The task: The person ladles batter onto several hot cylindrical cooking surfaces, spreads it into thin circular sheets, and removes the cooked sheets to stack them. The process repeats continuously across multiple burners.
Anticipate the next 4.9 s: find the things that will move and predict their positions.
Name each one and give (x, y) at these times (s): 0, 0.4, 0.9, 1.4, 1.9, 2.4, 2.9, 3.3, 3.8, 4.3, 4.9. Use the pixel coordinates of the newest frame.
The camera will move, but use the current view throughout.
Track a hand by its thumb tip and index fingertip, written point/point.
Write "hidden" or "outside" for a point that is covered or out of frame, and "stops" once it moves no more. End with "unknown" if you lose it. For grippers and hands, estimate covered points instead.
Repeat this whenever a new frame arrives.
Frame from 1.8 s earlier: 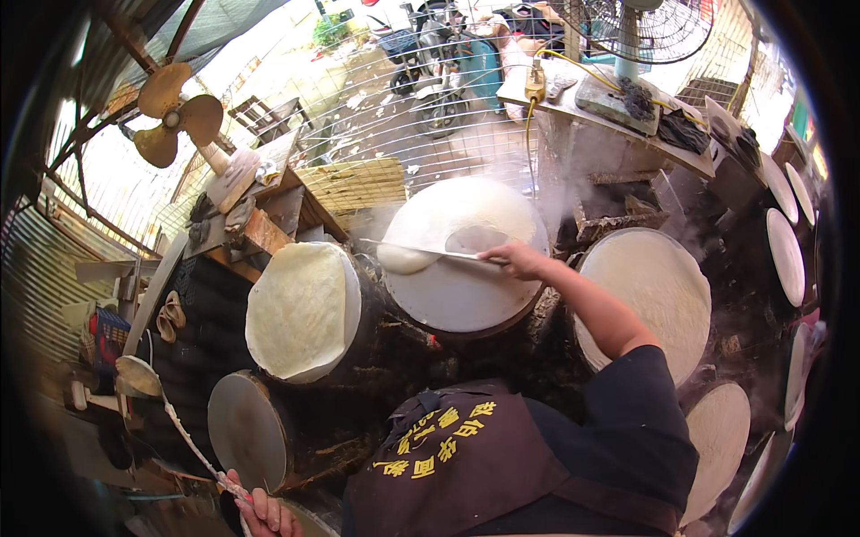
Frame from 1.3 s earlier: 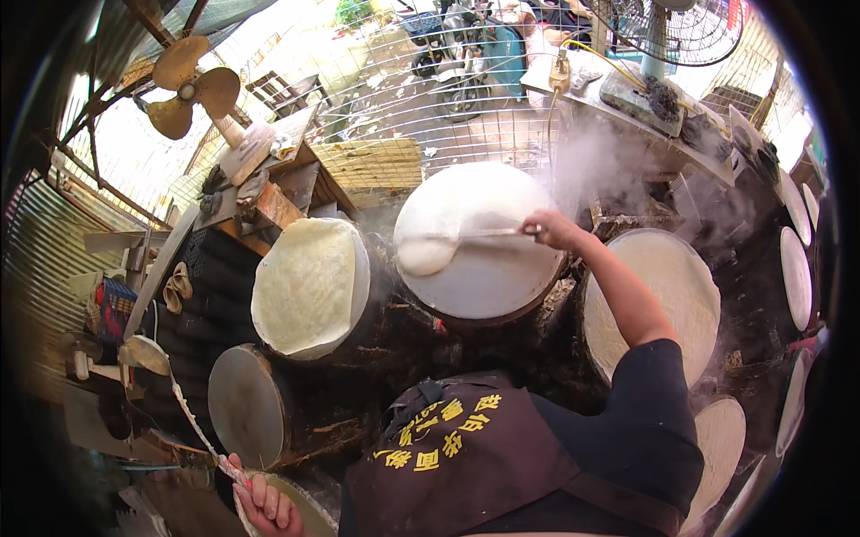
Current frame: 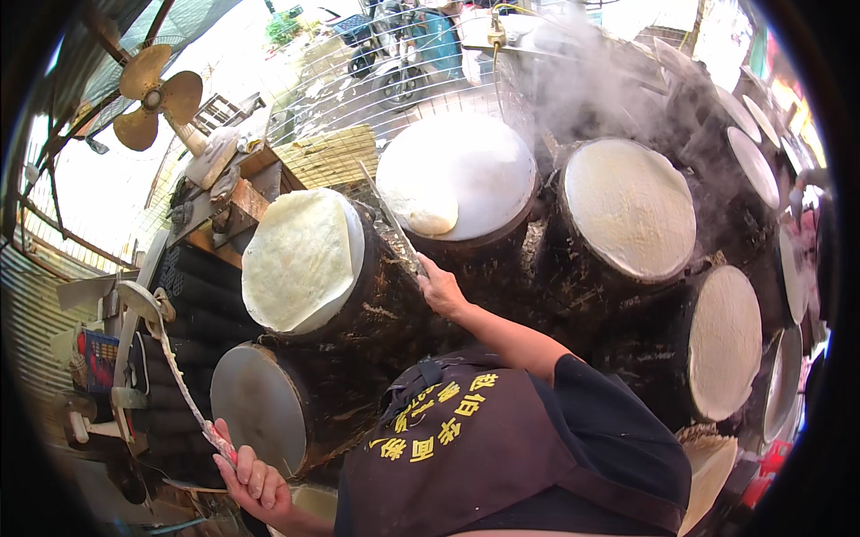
long-handled metal ladle: (176, 376) (195, 355) (208, 333) (230, 289) (273, 254) (307, 253) (333, 269) (351, 252) (385, 253) (437, 196) (387, 267)
long flat spreading stick: (395, 224) (481, 250) (511, 256) (521, 227) (523, 199) (528, 192) (489, 162) (475, 159) (477, 180) (497, 236) (460, 223)
left hand: (213, 459)/(219, 422) (212, 436)/(225, 402) (226, 429)/(242, 392) (234, 407)/(258, 361) (258, 393)/(294, 345) (286, 384)/(327, 379) (317, 347)/(328, 386) (327, 369)/(336, 405) (354, 320)/(382, 303) (469, 232)/(462, 225) (374, 338)/(386, 308)
right hand: (424, 279)/(423, 256) (502, 296)/(499, 272) (535, 301)/(530, 278) (550, 266)/(541, 246) (543, 239)/(538, 219) (532, 250)/(537, 222) (486, 217)/(490, 190) (488, 221)/(484, 192) (512, 208)/(496, 188) (509, 272)/(506, 241) (524, 263)/(502, 240)

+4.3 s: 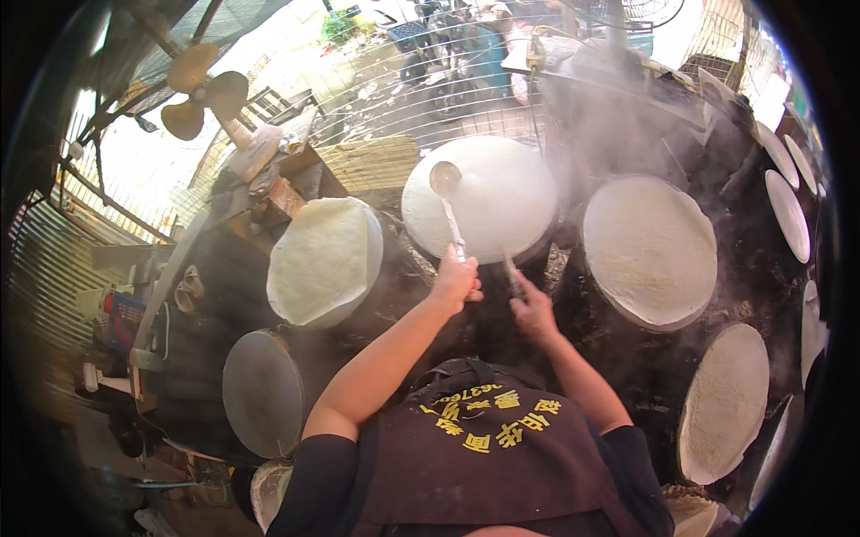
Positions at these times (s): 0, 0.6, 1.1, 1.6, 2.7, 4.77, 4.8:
long-handled metal ladle: (451, 222) (385, 286) (317, 374) (292, 410) (292, 415) (533, 487) (530, 487)
long flat spreading stick: (509, 266) (475, 249) (422, 313) (272, 466) (320, 463) (437, 526) (434, 527)
thin round dough sheet: (320, 260) (320, 260) (320, 260) (320, 260) (428, 394) hidden hidden
left hand: (476, 260)/(472, 252) (363, 346)/(379, 322) (317, 429)/(318, 403) (280, 456)/(294, 441) (272, 465)/(282, 480) (444, 523)/(470, 508) (443, 524)/(468, 508)
right hand: (515, 302)/(517, 271) (533, 295)/(514, 270) (464, 378)/(455, 343) (311, 423)/(291, 401) (427, 418)/(410, 398) (674, 503)/(696, 497) (667, 489)/(691, 479)

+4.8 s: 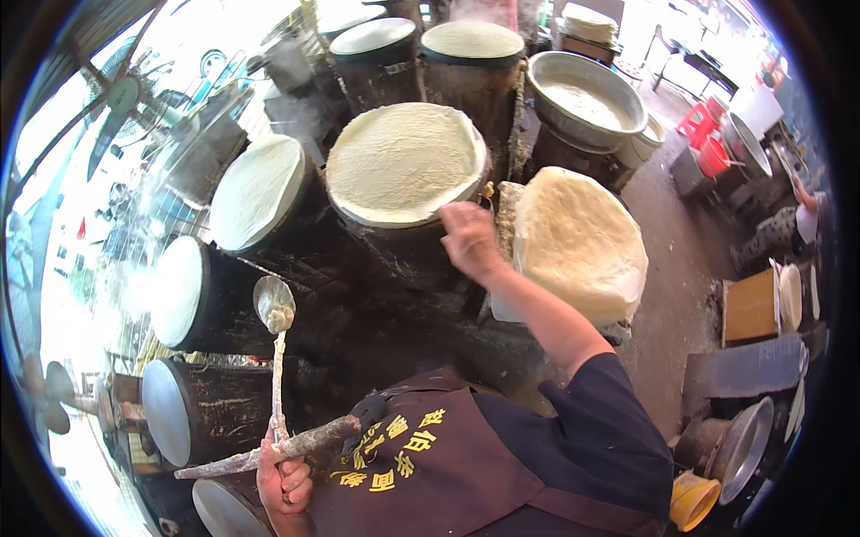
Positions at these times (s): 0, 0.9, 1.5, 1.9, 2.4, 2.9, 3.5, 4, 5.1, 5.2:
long-handled metal ladle: (278, 369) (275, 379) (288, 344) (301, 336) (286, 392) (256, 509) (212, 522) outside outside outside
long flat spreading stick: (269, 454) (279, 460) (272, 429) (287, 423) (294, 466) outside (203, 493) (211, 485) (219, 521) (199, 493)
thin round dough sheet: (406, 161) (390, 135) (582, 183) (568, 244) (550, 240) (550, 240) hidden hidden hidden hidden
left hand: (259, 443)/(272, 422) (277, 450)/(287, 432) (272, 420)/(293, 415) (275, 412)/(290, 406) (296, 450)/(298, 427) outside/(286, 529) (236, 528)/(234, 526) outside outside outside
right hand: (447, 241)/(443, 210) (399, 116)/(387, 110) (663, 223)/(668, 213) (633, 269)/(642, 262) (418, 271)/(404, 254) (297, 503)/(267, 508) (235, 469)/(220, 474) (238, 459)/(225, 466) (236, 503)/(230, 506) (221, 483)/(213, 486)

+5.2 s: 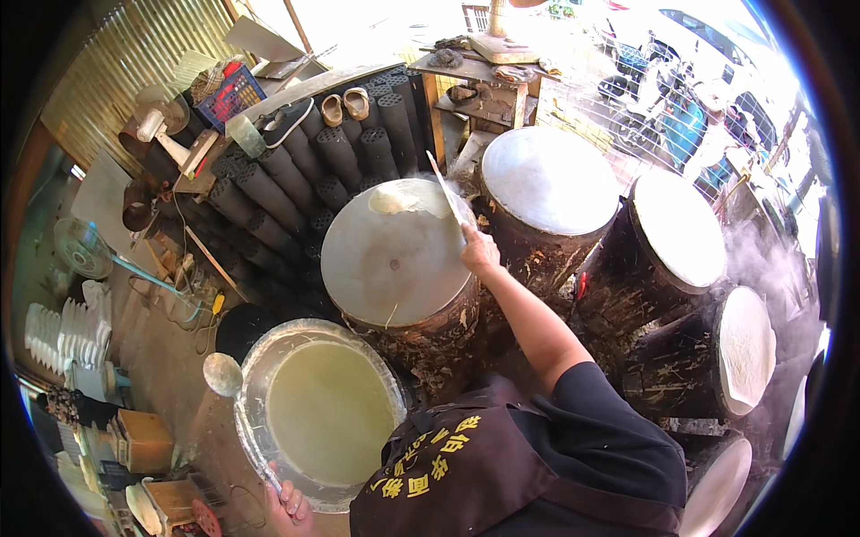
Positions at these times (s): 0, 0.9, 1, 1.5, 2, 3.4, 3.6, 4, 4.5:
long-handled metal ladle: (246, 423) (259, 431) (266, 431) (280, 425) (297, 444) (321, 418) (324, 413) (312, 417) (308, 425)
long flat spreading stick: (447, 197) (406, 219) (403, 196) (367, 238) (375, 259) (396, 267) (437, 273) (374, 297) (439, 290)
left hand: (265, 483)/(278, 482) (291, 490)/(302, 481) (296, 487)/(299, 465) (314, 486)/(319, 461) (335, 502)/(338, 478) (355, 486)/(363, 460) (354, 482)/(364, 458) (329, 483)/(343, 459) (318, 489)/(331, 464)
right hand: (468, 241)/(460, 223) (437, 232)/(420, 223) (440, 224)/(424, 215) (425, 253)/(406, 244) (442, 249)/(418, 247) (457, 230)/(444, 235) (511, 227)/(496, 232) (434, 350)/(420, 324) (487, 337)/(474, 317)

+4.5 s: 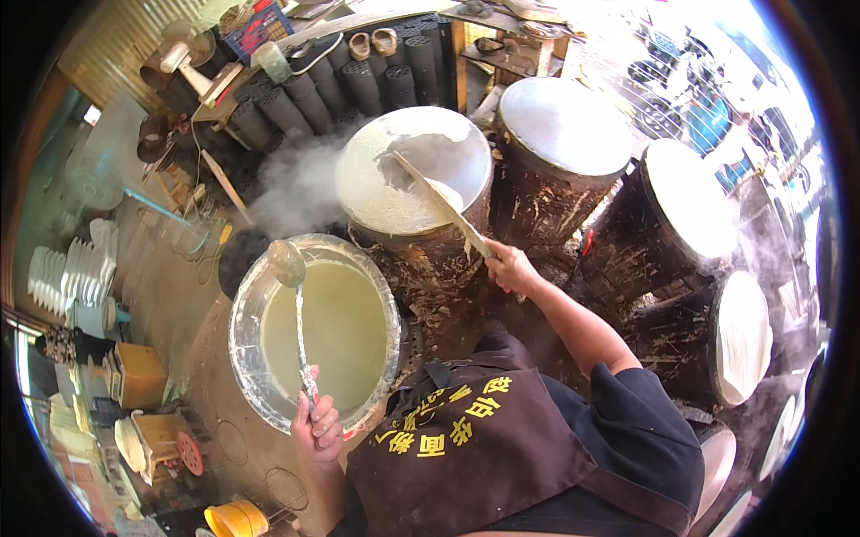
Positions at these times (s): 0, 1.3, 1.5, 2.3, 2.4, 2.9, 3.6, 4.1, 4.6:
long-handled metal ladle: (298, 325) (329, 284) (331, 269) (336, 256) (335, 263) (345, 263) (330, 280) (337, 295) (349, 302)
long flat spreading stick: (447, 208) (462, 167) (444, 123) (464, 124) (460, 129) (432, 152) (424, 174) (401, 176) (443, 190)
left hand: (297, 396)/(315, 371) (329, 370)/(349, 342) (328, 360)/(350, 330) (349, 360)/(369, 385) (347, 362)/(366, 386) (355, 362)/(369, 386) (339, 383)/(358, 407) (359, 404)/(375, 418) (368, 406)/(384, 381)
right hand: (490, 261)/(479, 241) (502, 195)/(494, 178) (483, 152)/(478, 147) (489, 173)/(479, 154) (484, 184)/(475, 159) (476, 202)/(459, 182) (461, 209)/(443, 190) (458, 197)/(431, 187) (488, 197)/(459, 191)

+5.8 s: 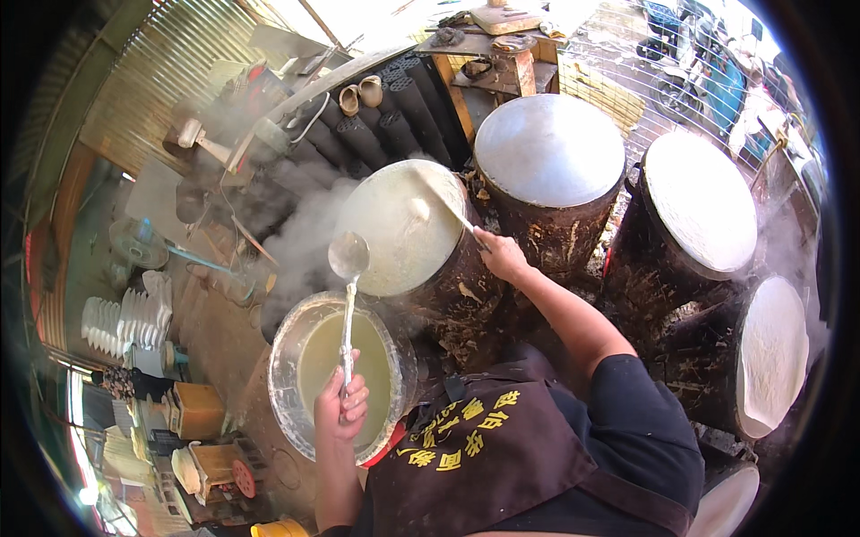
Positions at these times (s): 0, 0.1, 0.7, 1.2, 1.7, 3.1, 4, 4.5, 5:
long-handled metal ladle: (348, 315) (347, 306) (363, 288) (373, 326) (326, 245) (367, 223) (262, 356) (358, 381) (382, 408)
long flat spreading stick: (454, 211) (444, 232) (437, 289) (418, 327) (427, 245) (403, 234) (404, 204) (390, 309) (394, 325)
left hand: (336, 368)/(354, 354) (339, 353)/(352, 344) (374, 327)/(371, 317) (386, 336)/(386, 340) (337, 283)/(335, 279) (385, 226)/(384, 231) (273, 392)/(282, 376) (372, 421)/(356, 408) (382, 453)/(374, 435)
right hand: (484, 251)/(474, 230) (489, 269)/(471, 250) (487, 345)/(477, 321) (456, 372)/(448, 347) (466, 307)/(463, 280) (450, 274)/(434, 255) (453, 238)/(433, 229) (454, 348)/(435, 323) (450, 377)/(435, 351)

